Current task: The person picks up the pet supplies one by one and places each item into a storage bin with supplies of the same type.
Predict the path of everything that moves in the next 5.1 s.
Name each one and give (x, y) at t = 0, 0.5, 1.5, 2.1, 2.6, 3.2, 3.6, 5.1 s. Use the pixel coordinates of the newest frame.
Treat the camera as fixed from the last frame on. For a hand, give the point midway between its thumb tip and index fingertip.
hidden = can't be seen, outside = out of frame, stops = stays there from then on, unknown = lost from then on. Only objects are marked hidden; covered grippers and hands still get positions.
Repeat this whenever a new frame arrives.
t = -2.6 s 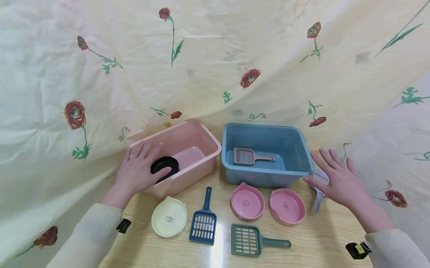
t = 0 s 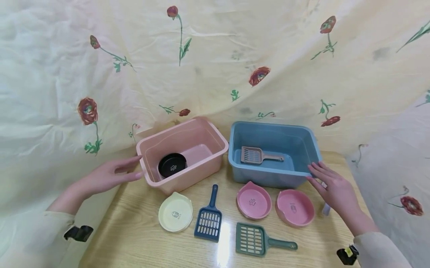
left hand: (148, 165) (140, 181) (160, 199) (165, 201) (169, 202) (172, 205) (174, 206) (169, 212)

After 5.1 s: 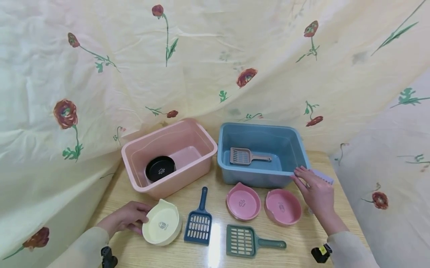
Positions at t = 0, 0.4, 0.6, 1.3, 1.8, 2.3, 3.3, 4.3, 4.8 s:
cream pet bowl: (163, 224) (159, 231) (158, 234) (167, 177) (178, 148) (185, 149) (190, 156) stops
left hand: (157, 217) (156, 221) (157, 220) (168, 161) (179, 135) (185, 138) (193, 146) (180, 137) (159, 155)

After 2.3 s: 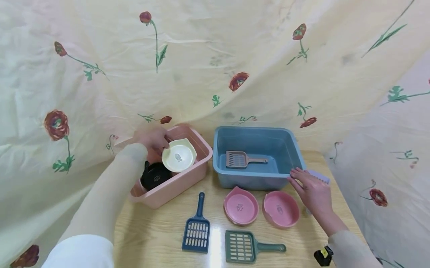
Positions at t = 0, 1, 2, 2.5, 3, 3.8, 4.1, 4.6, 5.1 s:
cream pet bowl: (179, 156) (184, 163) stops
left hand: (178, 145) (187, 153) (172, 145) (151, 164) (147, 187) (151, 194) (153, 193) stops

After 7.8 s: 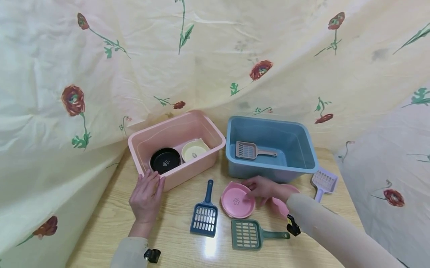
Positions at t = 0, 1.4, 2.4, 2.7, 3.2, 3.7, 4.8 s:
pink pet bowl: (238, 201) (230, 203) (226, 166) (209, 143) (181, 139) (168, 151) (167, 161)
right hand: (249, 192) (243, 189) (236, 148) (218, 127) (192, 122) (181, 136) (173, 149)

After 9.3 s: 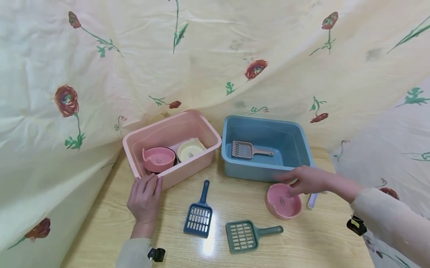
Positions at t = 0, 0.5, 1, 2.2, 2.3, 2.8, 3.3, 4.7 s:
pink pet bowl: (284, 200) (284, 200) (284, 200) (278, 201) (276, 201) (271, 205) (268, 205) (232, 157)
right hand: (287, 189) (305, 191) (305, 189) (293, 194) (292, 194) (287, 193) (284, 193) (245, 137)

